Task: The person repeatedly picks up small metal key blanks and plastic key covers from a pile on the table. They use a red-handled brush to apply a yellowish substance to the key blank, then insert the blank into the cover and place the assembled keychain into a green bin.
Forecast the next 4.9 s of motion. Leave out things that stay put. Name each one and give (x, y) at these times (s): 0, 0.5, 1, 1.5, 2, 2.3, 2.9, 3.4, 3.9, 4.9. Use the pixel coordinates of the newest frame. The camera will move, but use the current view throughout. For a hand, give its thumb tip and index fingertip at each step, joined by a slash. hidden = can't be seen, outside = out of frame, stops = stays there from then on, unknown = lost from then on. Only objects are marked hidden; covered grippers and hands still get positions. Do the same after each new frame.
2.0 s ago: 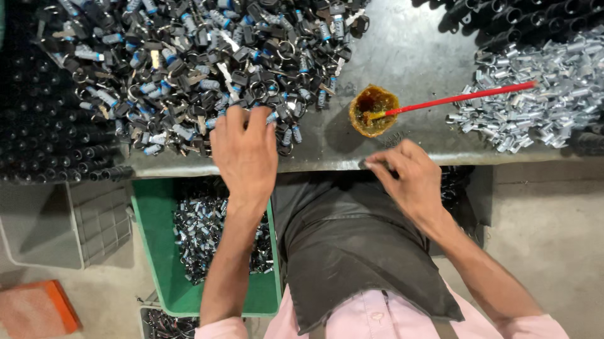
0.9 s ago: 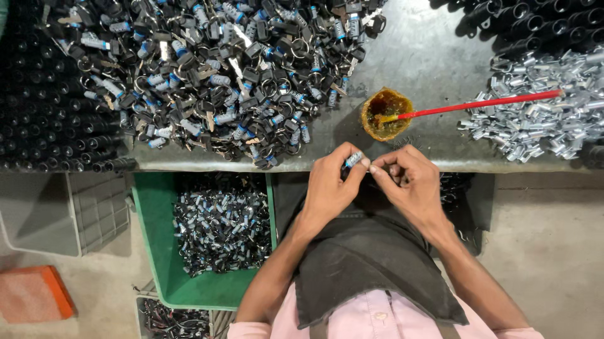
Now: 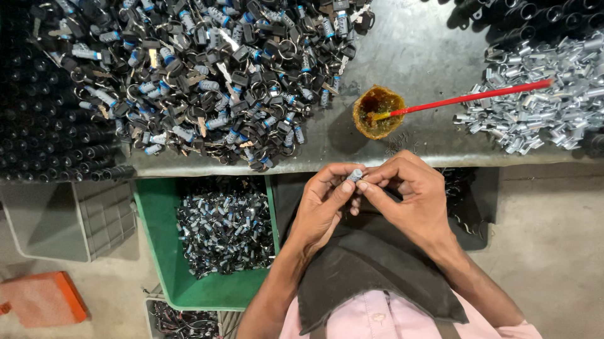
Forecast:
red-handled brush: (462, 99) (462, 99) (441, 118) (461, 134) (453, 128) stops
grey-blue lock cylinder with keys: (354, 177) (357, 184) (347, 172) (341, 146) hidden hidden hidden hidden hidden hidden
grey-blue lock cylinder with keys: hidden hidden hidden hidden hidden hidden hidden (321, 119) (326, 188) (347, 190)
left hand: (349, 184)/(357, 170) (350, 187)/(365, 175) (335, 178)/(340, 170) (327, 152)/(337, 148) (261, 222)/(259, 209) (275, 166)/(249, 158) (304, 152)/(310, 138) (313, 129)/(314, 115) (319, 184)/(342, 174) (341, 189)/(354, 184)
right hand: (366, 185)/(371, 181) (367, 191)/(376, 183) (422, 122)/(425, 108) (456, 130)/(452, 125) (371, 186)/(364, 159) (367, 175)/(360, 158) (369, 183)/(374, 182) (318, 200)/(311, 185) (356, 190)/(360, 183) (352, 197)/(366, 173)

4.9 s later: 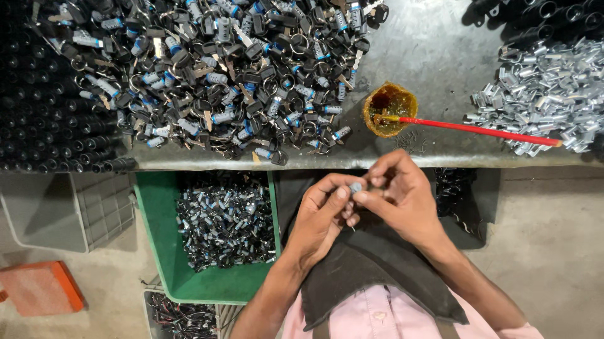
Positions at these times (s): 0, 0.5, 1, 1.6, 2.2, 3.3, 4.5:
red-handled brush: (469, 130) (467, 130) (495, 147) (470, 108) stops
grey-blue lock cylinder with keys: (355, 189) (362, 140) (359, 149) hidden hidden hidden hidden
grey-blue lock cylinder with keys: (265, 153) (265, 153) (265, 153) (273, 157) (313, 182) (362, 155) (372, 181)
left hand: (349, 187)/(361, 183) (350, 145)/(358, 138) (344, 155)/(355, 146) (264, 163)/(264, 150) (305, 179)/(318, 178) (369, 153)/(358, 160) (364, 189)/(358, 182)
right hand: (359, 196)/(374, 172) (462, 127)/(461, 123) (486, 133)/(480, 134) (394, 178)/(394, 154) (397, 173)/(394, 165) (376, 163)/(381, 159) (377, 189)/(385, 185)

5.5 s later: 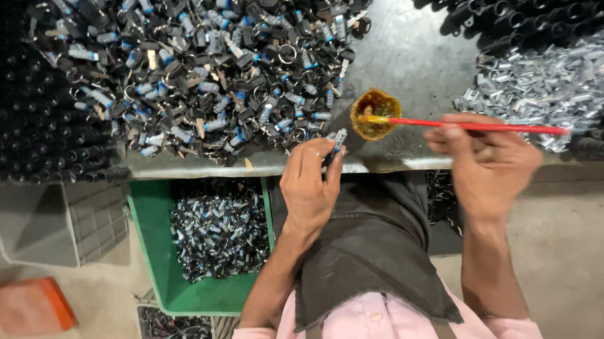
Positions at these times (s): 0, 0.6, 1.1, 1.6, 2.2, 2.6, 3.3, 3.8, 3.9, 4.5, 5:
red-handled brush: (465, 125) (449, 131) (449, 131) (449, 131) (449, 131) (449, 131) (463, 133) (474, 140) (475, 143) (448, 116) (448, 116)
grey-blue lock cylinder with keys: (339, 141) (323, 165) hidden hidden hidden hidden hidden hidden hidden hidden hidden
grey-blue lock cylinder with keys: (329, 139) (329, 139) (329, 139) (313, 144) (336, 174) (351, 177) (350, 151) (349, 145) (349, 145) hidden hidden
grey-blue lock cylinder with keys: hidden hidden hidden hidden (316, 154) (316, 154) (316, 154) (316, 154) (316, 154) (316, 154) (331, 146)
left hand: (338, 154)/(329, 146) (321, 178)/(308, 174) (324, 161)/(317, 157) (312, 150)/(305, 140) (331, 180)/(337, 165) (343, 187)/(350, 174) (339, 158)/(345, 152) (336, 152)/(346, 146) (333, 154)/(342, 148) (245, 227)/(241, 219) (328, 151)/(327, 142)
right hand: (447, 120)/(446, 115) (409, 155)/(411, 142) (352, 181)/(350, 153) (368, 184)/(367, 175) (357, 186)/(362, 181) (360, 186)/(367, 180) (447, 120)/(447, 120) (476, 135)/(467, 138) (479, 136)/(468, 141) (372, 185)/(370, 162) (381, 179)/(381, 171)

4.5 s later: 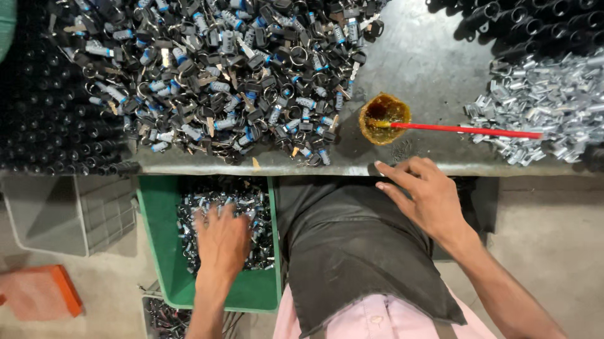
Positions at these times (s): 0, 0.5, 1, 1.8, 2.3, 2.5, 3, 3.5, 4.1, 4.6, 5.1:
red-handled brush: (458, 129) (458, 129) (458, 129) (458, 129) (485, 145) (485, 145) (471, 115) (471, 115) (471, 115) (471, 115) (461, 125)
grey-blue lock cylinder with keys: (324, 156) (339, 147) (347, 182) (348, 176) (360, 147) (357, 155) hidden hidden hidden hidden hidden
grey-blue lock cylinder with keys: (306, 153) (306, 153) (306, 153) (306, 153) (306, 153) (306, 153) (306, 153) (300, 194) (354, 187) (351, 183) (350, 150)
left hand: (250, 225)/(246, 216) (335, 152)/(335, 143) (345, 191)/(349, 177) (338, 186)/(341, 174) (345, 154)/(354, 150) (342, 156)/(354, 151) (291, 176)/(301, 160) (305, 196)/(308, 187) (348, 194)/(359, 183) (344, 194)/(349, 176) (339, 156)/(345, 151)
right hand: (379, 187)/(377, 165) (387, 182)/(387, 174) (365, 197)/(369, 190) (430, 128)/(444, 108) (484, 138)/(480, 135) (473, 133)/(475, 128) (372, 186)/(374, 163) (381, 195)/(380, 187) (367, 197)/(369, 189) (414, 168)/(431, 133) (438, 121)/(439, 111)

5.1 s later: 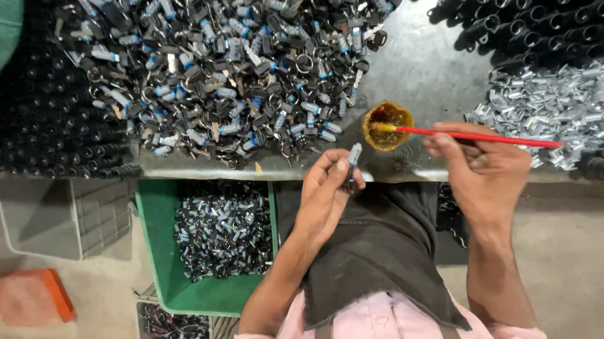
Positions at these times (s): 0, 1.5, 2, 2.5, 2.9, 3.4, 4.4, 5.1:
red-handled brush: (466, 136) (467, 100) (467, 100) (467, 100) (467, 100) (467, 100) (476, 137) (473, 111)
grey-blue lock cylinder with keys: (327, 137) (300, 143) (323, 195) (360, 189) (365, 191) (367, 194) (355, 154) hidden
left hand: (343, 161)/(348, 157) (302, 149)/(297, 138) (319, 186)/(338, 195) (352, 197)/(363, 182) (357, 199)/(366, 189) (358, 201)/(370, 192) (343, 161)/(350, 156) (260, 236)/(258, 221)
right hand: (441, 130)/(441, 120) (394, 187)/(386, 172) (396, 186)/(392, 173) (367, 198)/(373, 193) (372, 199)/(379, 194) (375, 202)/(381, 198) (471, 128)/(470, 124) (409, 189)/(405, 171)

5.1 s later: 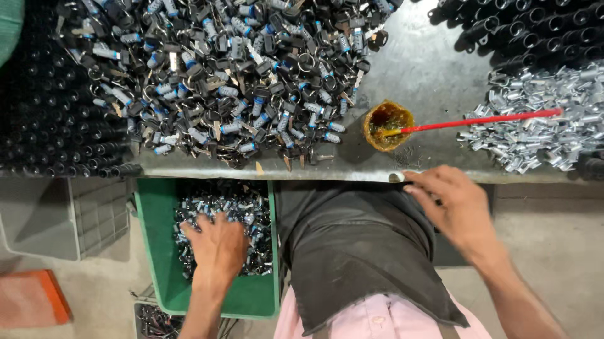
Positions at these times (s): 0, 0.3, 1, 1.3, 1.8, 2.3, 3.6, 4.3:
red-handled brush: (470, 121) (470, 121) (470, 121) (470, 121) (470, 121) (457, 115) (477, 92) (477, 92)
grey-blue lock cylinder with keys: (331, 137) (331, 137) (359, 190) (360, 192) (362, 202) (357, 160) hidden hidden
grey-blue lock cylinder with keys: (337, 127) (337, 127) (337, 127) (337, 127) (337, 127) (337, 127) (320, 133) (346, 182)
left hand: (261, 234)/(258, 219) (323, 156)/(329, 145) (353, 201)/(355, 187) (350, 200)/(356, 190) (349, 206)/(362, 199) (345, 170)/(351, 162) (319, 139)/(315, 134) (374, 192)/(374, 192)
right hand: (410, 188)/(406, 170) (398, 185)/(397, 168) (366, 200)/(374, 194) (367, 201)/(372, 195) (365, 210)/(376, 195) (447, 121)/(451, 109) (391, 186)/(394, 162) (381, 198)/(385, 191)

